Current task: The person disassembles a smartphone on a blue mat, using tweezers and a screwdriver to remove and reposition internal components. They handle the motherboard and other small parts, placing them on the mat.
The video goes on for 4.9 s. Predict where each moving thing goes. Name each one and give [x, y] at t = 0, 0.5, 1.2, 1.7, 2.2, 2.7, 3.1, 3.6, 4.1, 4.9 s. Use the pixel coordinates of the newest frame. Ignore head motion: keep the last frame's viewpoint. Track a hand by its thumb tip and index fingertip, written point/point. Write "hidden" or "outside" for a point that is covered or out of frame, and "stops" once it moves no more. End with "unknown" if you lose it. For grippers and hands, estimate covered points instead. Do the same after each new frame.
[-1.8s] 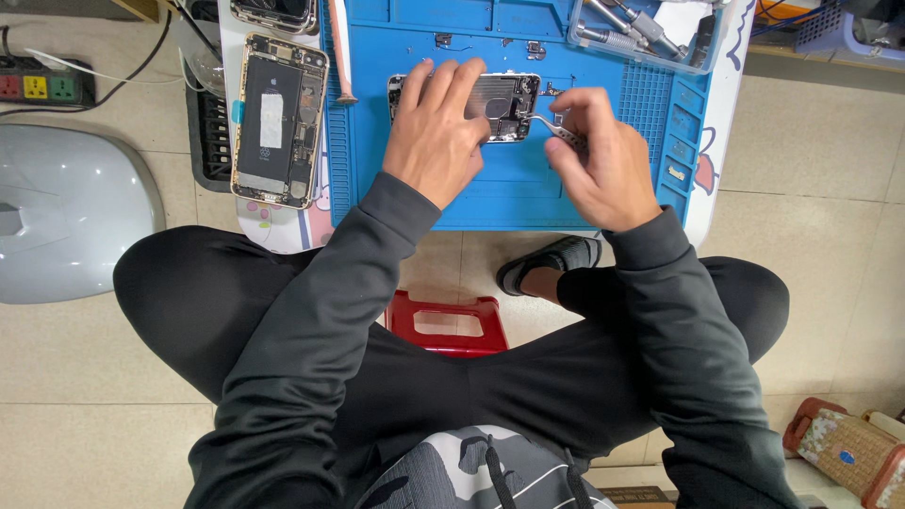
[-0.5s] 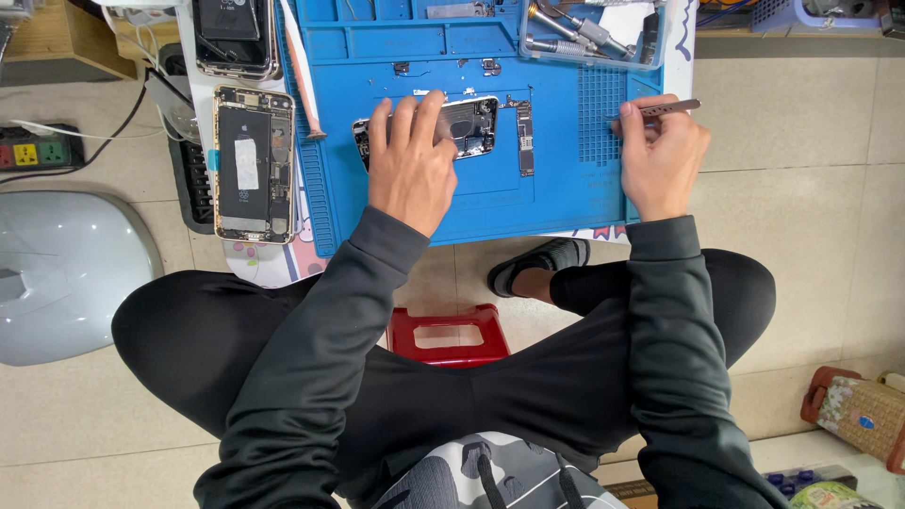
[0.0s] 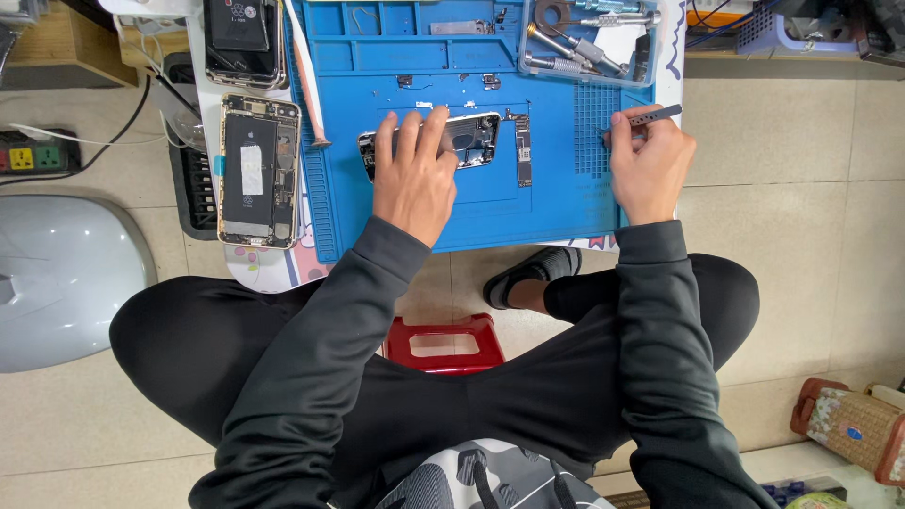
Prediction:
metal tweezers: [643, 120] [642, 118] [510, 168] [504, 163] [504, 163] [506, 162] [504, 160] [503, 163] [499, 167] [494, 171]
right hand: [622, 113]/[617, 118] [621, 112]/[615, 118] [486, 163]/[482, 170] [480, 161]/[477, 167] [480, 160]/[477, 166] [481, 160]/[480, 167] [480, 159]/[479, 165] [480, 161]/[479, 169] [478, 165]/[478, 168] [475, 167]/[474, 168]

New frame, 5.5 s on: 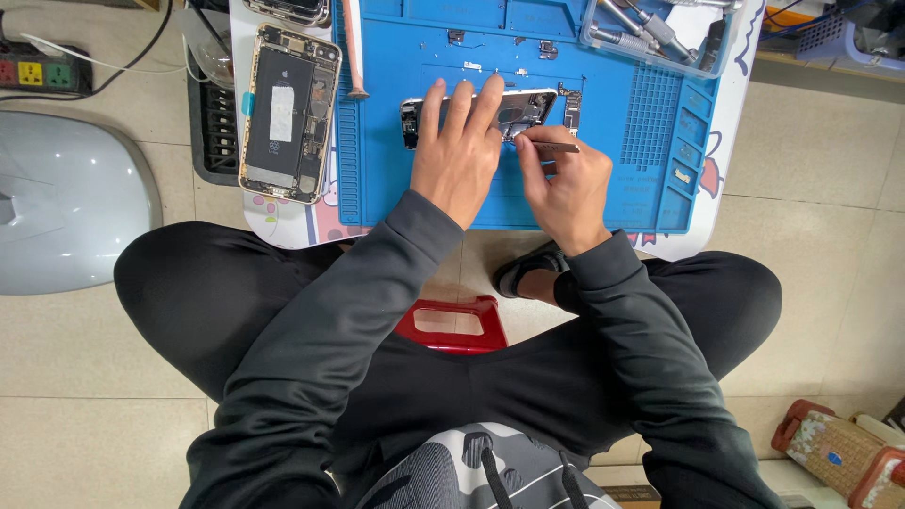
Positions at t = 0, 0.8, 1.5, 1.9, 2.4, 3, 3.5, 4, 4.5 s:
metal tweezers: [543, 144] [541, 146] [535, 160] [536, 156] [511, 145] [504, 163] [578, 137] [563, 133] [574, 131]
left hand: [492, 128]/[484, 142] [487, 128]/[482, 143] [489, 127]/[482, 144] [487, 125]/[482, 147] [488, 120]/[480, 138] [488, 119]/[484, 135] [487, 125]/[486, 140] [488, 124]/[484, 142] [484, 110]/[477, 132]
right hand: [525, 139]/[522, 142] [522, 141]/[522, 142] [517, 158]/[516, 156] [515, 156]/[515, 156] [501, 150]/[509, 156] [494, 156]/[517, 167] [547, 130]/[536, 147] [533, 130]/[526, 147] [542, 126]/[529, 141]

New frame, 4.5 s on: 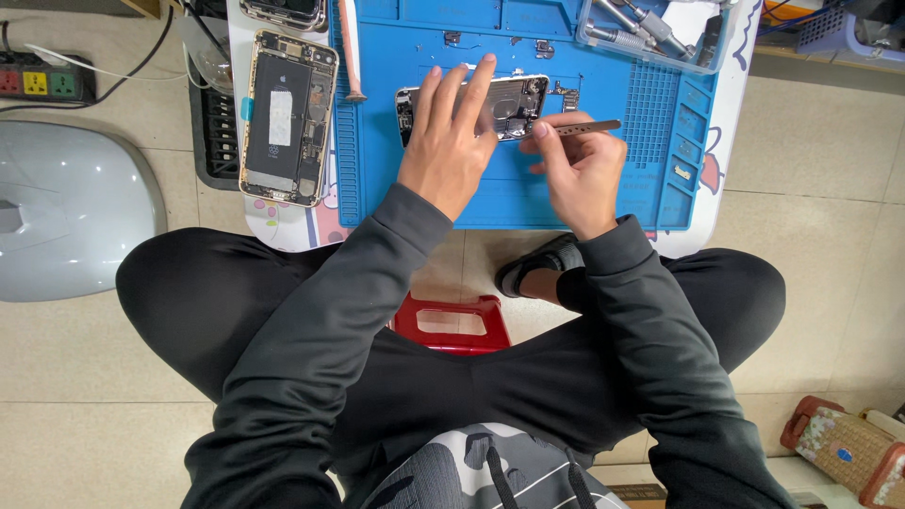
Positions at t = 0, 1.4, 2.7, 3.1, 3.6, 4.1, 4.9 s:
metal tweezers: [571, 129] [578, 128] [554, 133] stops
right hand: [539, 124]/[527, 139] [546, 118]/[546, 125] [527, 128]/[520, 151] [526, 130]/[520, 153] [528, 130]/[520, 150] [527, 131]/[524, 143] [527, 130]/[524, 141]

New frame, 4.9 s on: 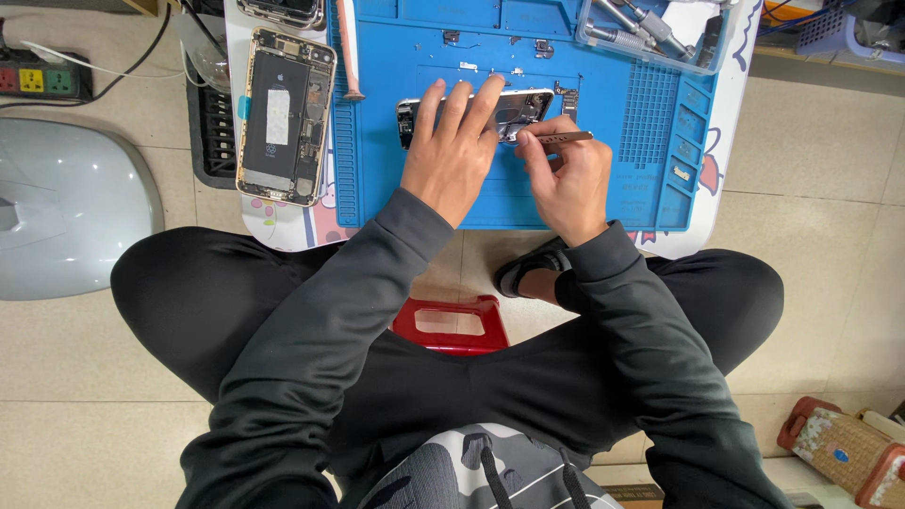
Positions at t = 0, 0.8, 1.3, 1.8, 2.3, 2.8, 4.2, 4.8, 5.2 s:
metal tweezers: [550, 137] [730, 102] [671, 157] [666, 137] stops
silver precision screwdriver: [655, 27] [655, 27] [655, 27] [655, 27] [661, 24] [620, 44] [540, 80] stops
left hand: [484, 122]/[479, 142] [480, 120]/[479, 135] [493, 118]/[475, 143] [468, 117]/[476, 135] [463, 117]/[471, 143] [472, 112]/[473, 144] [473, 120]/[475, 151] stops
right hand: [526, 131]/[523, 141] [710, 110]/[716, 74] [651, 162]/[649, 157] [692, 59]/[695, 39] [670, 35]/[683, 31] [643, 15]/[637, 26] [527, 82]/[536, 85] stops

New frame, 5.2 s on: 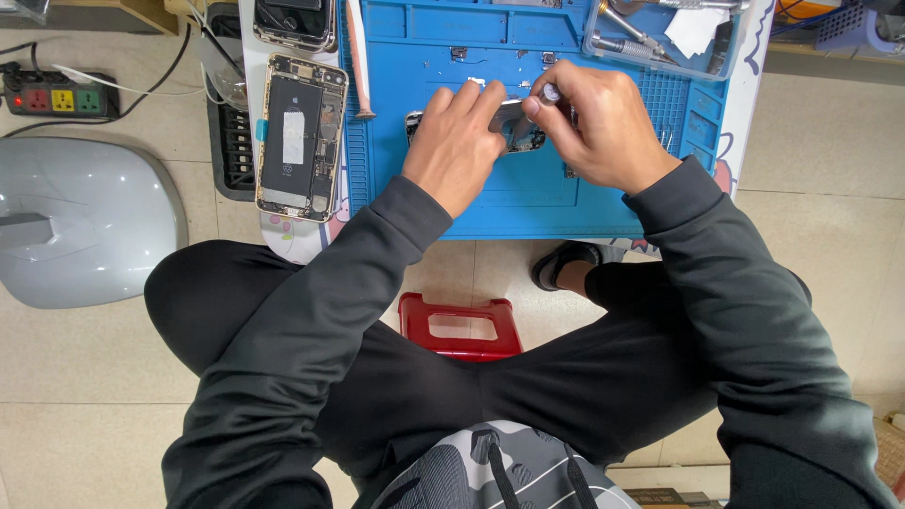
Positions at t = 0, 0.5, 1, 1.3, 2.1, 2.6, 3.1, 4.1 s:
silver precision screwdriver: [543, 99] [542, 102] [536, 100] [526, 99] [508, 108] [513, 116] [550, 131] [567, 154]
left hand: [481, 135]/[484, 163] [479, 136]/[483, 166] [475, 131]/[481, 164] [476, 127]/[481, 161] [476, 130]/[492, 160] [461, 129]/[484, 165] [471, 130]/[481, 164] [477, 136]/[487, 163]
right hand: [531, 102]/[539, 106] [531, 104]/[539, 107] [525, 102]/[544, 108] [510, 99]/[540, 108] [501, 86]/[499, 73] [507, 87]/[503, 76] [554, 103]/[538, 87] [544, 158]/[542, 150]

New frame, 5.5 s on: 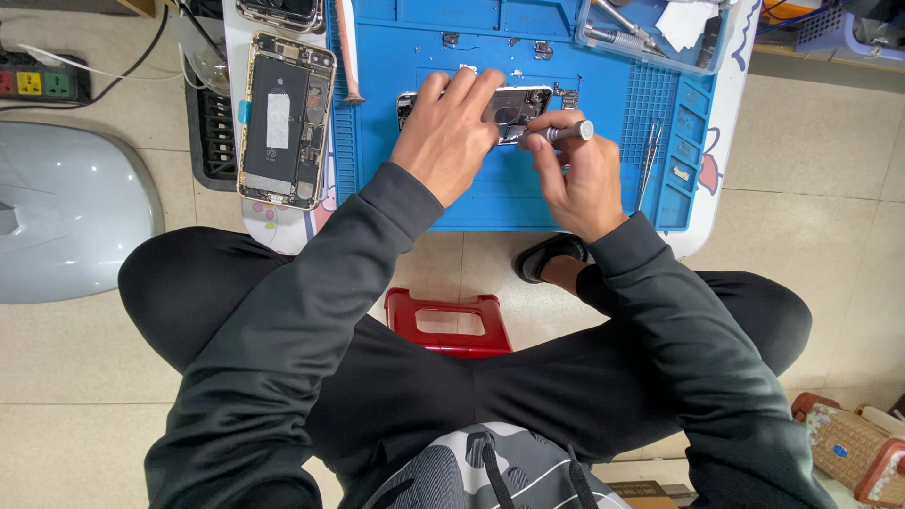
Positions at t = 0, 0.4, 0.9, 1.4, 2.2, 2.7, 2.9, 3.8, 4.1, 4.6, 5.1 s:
silver precision screwdriver: [557, 133] [548, 124] [543, 125] [541, 124] [537, 121] [537, 118] [535, 117] [521, 118] [514, 108] [505, 103] [503, 106]
right hand: [538, 136]/[537, 129] [528, 129]/[526, 123] [522, 131]/[522, 124] [519, 130]/[522, 124] [516, 129]/[520, 124] [516, 126]/[519, 120] [513, 127]/[518, 120] [502, 118]/[517, 91] [527, 85]/[508, 84] [505, 69]/[502, 63] [508, 71]/[498, 53]

